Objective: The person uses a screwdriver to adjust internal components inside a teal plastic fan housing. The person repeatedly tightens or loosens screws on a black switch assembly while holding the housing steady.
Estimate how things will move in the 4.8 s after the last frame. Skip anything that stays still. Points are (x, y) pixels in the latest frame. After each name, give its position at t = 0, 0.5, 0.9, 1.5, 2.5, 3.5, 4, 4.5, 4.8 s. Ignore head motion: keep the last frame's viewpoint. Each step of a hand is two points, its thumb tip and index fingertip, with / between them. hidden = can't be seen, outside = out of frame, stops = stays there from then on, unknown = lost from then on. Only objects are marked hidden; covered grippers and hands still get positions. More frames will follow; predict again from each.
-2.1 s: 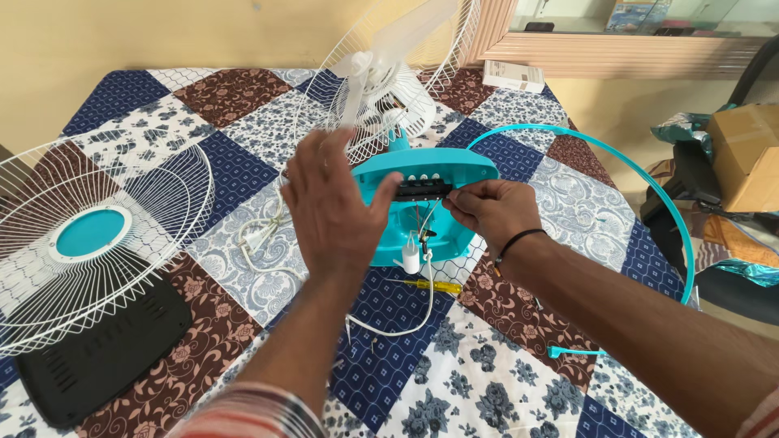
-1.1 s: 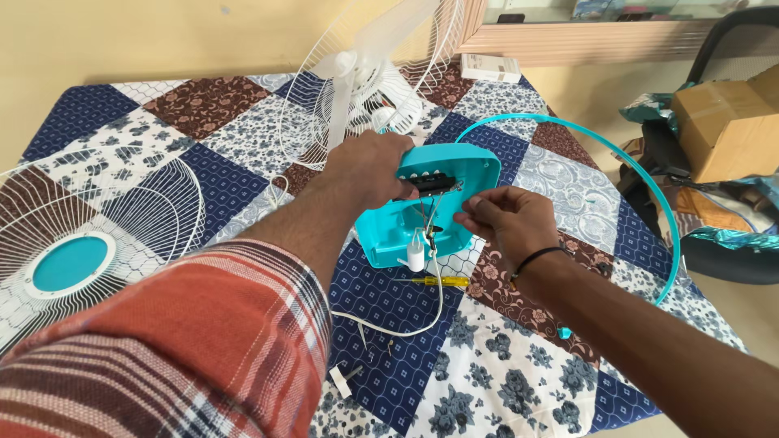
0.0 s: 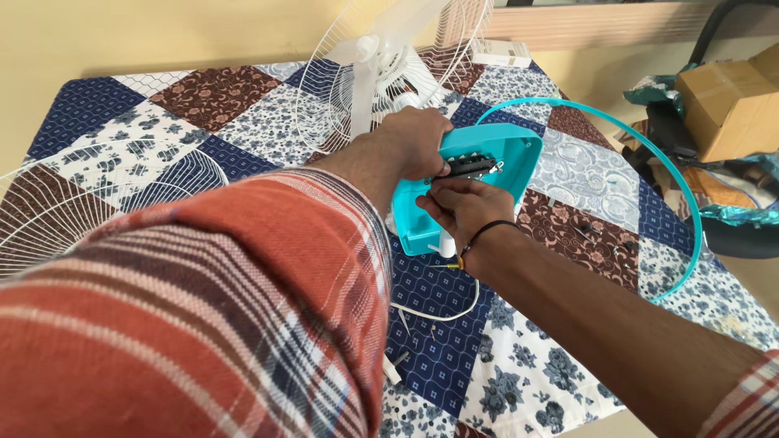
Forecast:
left hand: (446, 175)/(448, 129) (446, 174)/(447, 146) (445, 174)/(443, 148) (447, 174)/(448, 133) (442, 176)/(439, 134) (442, 177)/(441, 130) stops

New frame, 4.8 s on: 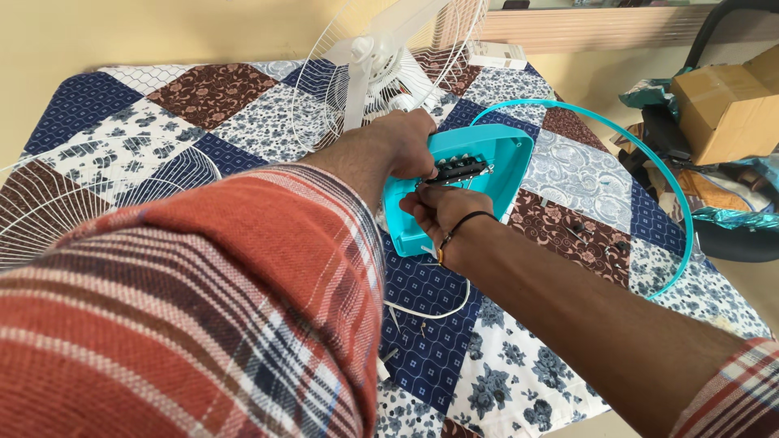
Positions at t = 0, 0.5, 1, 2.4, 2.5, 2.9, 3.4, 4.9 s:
table fan with teal base housing: (454, 178) (455, 180) (455, 181) (455, 176) (455, 171) (455, 178) (455, 172) (516, 154)
left hand: (431, 179)/(428, 129) (431, 180)/(429, 128) (433, 180)/(429, 131) (431, 178)/(428, 130) (431, 178)/(426, 128) (430, 176)/(426, 134) (430, 177)/(425, 131) (441, 202)/(437, 192)
right hand: (424, 187)/(418, 192) (425, 192)/(419, 195) (430, 193)/(414, 198) (417, 204)/(426, 207) (419, 199)/(419, 198) (421, 188)/(403, 194) (416, 195)/(423, 200) (553, 210)/(541, 215)

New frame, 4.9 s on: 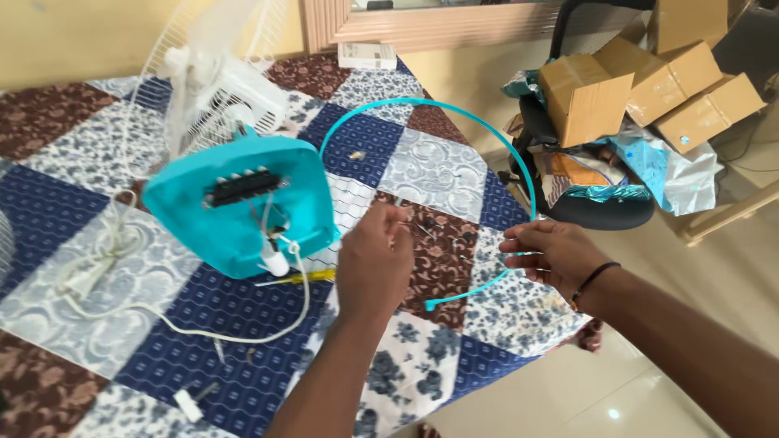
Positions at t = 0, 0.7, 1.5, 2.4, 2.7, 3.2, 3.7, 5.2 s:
table fan with teal base housing: (246, 201) (246, 201) (246, 201) (246, 201) (246, 201) (477, 186) (452, 199) (460, 199)
yellow-handled screwdriver: (304, 277) (304, 277) (304, 277) (522, 277) (557, 246) (553, 191) (564, 212) (550, 216)
left hand: (404, 228)/(402, 218) (348, 261)/(348, 250) (380, 283)/(377, 272) (414, 224)/(401, 213) (427, 139)/(418, 102) (506, 129)/(482, 76) (470, 200)/(458, 155) (487, 196)/(467, 154)
right hand: (519, 233)/(510, 238) (522, 232)/(513, 233) (502, 268)/(479, 250) (535, 292)/(532, 287) (562, 256)/(558, 263) (556, 202)/(534, 197) (551, 222)/(541, 220) (535, 231)/(520, 227)

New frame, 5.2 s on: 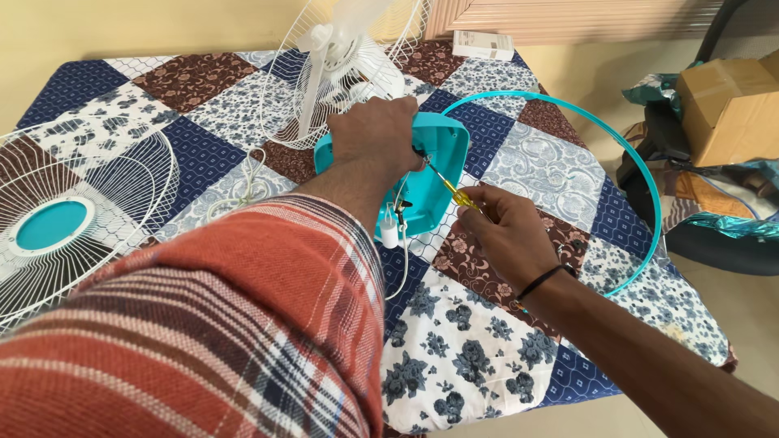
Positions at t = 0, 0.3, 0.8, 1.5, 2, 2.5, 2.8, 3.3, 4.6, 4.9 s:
yellow-handled screwdriver: (458, 195) (458, 195) (448, 195) (449, 199) (448, 190) (440, 198) (447, 198) (455, 186) (449, 198) (452, 188)
left hand: (421, 173)/(405, 127) (421, 176)/(406, 128) (413, 176)/(404, 126) (412, 169)/(406, 125) (414, 175)/(405, 125) (412, 167)/(406, 121) (403, 161)/(406, 119) (411, 165)/(407, 121) (424, 170)/(406, 125) (426, 174)/(405, 126)
right hand: (462, 212)/(453, 208) (460, 207)/(452, 205) (452, 201)/(441, 195) (441, 201)/(452, 212) (452, 202)/(448, 209) (447, 193)/(427, 199) (453, 179)/(447, 203) (453, 197)/(455, 205) stops

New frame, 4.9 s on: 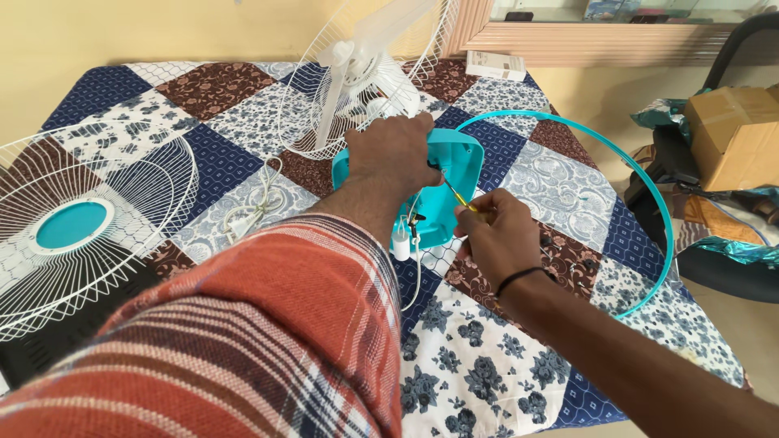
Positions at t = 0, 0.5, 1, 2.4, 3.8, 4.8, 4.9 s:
table fan with teal base housing: (422, 192) (421, 193) (420, 193) (405, 188) (418, 186) (409, 183) (409, 184)
left hand: (440, 189)/(421, 142) (434, 184)/(419, 139) (411, 173)/(422, 139) (404, 261)/(395, 262) (401, 183)/(375, 165) (392, 180)/(368, 163) (392, 181)/(369, 163)
right hand: (461, 215)/(469, 218) (460, 206)/(461, 205) (460, 201)/(437, 205) (467, 215)/(464, 202) (477, 209)/(459, 212) (464, 201)/(458, 202) (468, 203)/(460, 206)

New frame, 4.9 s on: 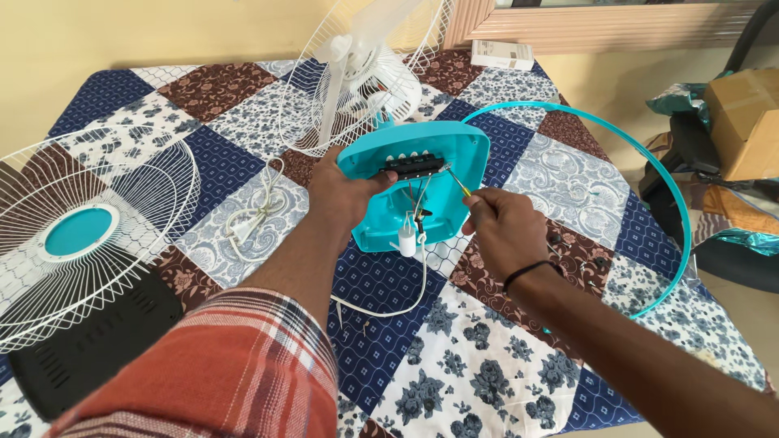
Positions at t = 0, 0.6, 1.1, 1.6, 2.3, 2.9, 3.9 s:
yellow-handled screwdriver: (466, 192) (462, 202) (465, 198) (455, 201) (457, 211) (468, 205) (469, 204)
left hand: (395, 180)/(372, 162) (394, 181)/(363, 153) (423, 190)/(425, 122) (426, 182)/(424, 137) (420, 187)/(420, 135) (413, 178)/(422, 135) (413, 181)/(424, 136)
right hand: (474, 200)/(466, 204) (471, 200)/(461, 208) (466, 205)/(468, 205) (455, 210)/(448, 215) (451, 206)/(456, 216) (465, 213)/(459, 199) (467, 211)/(462, 202)

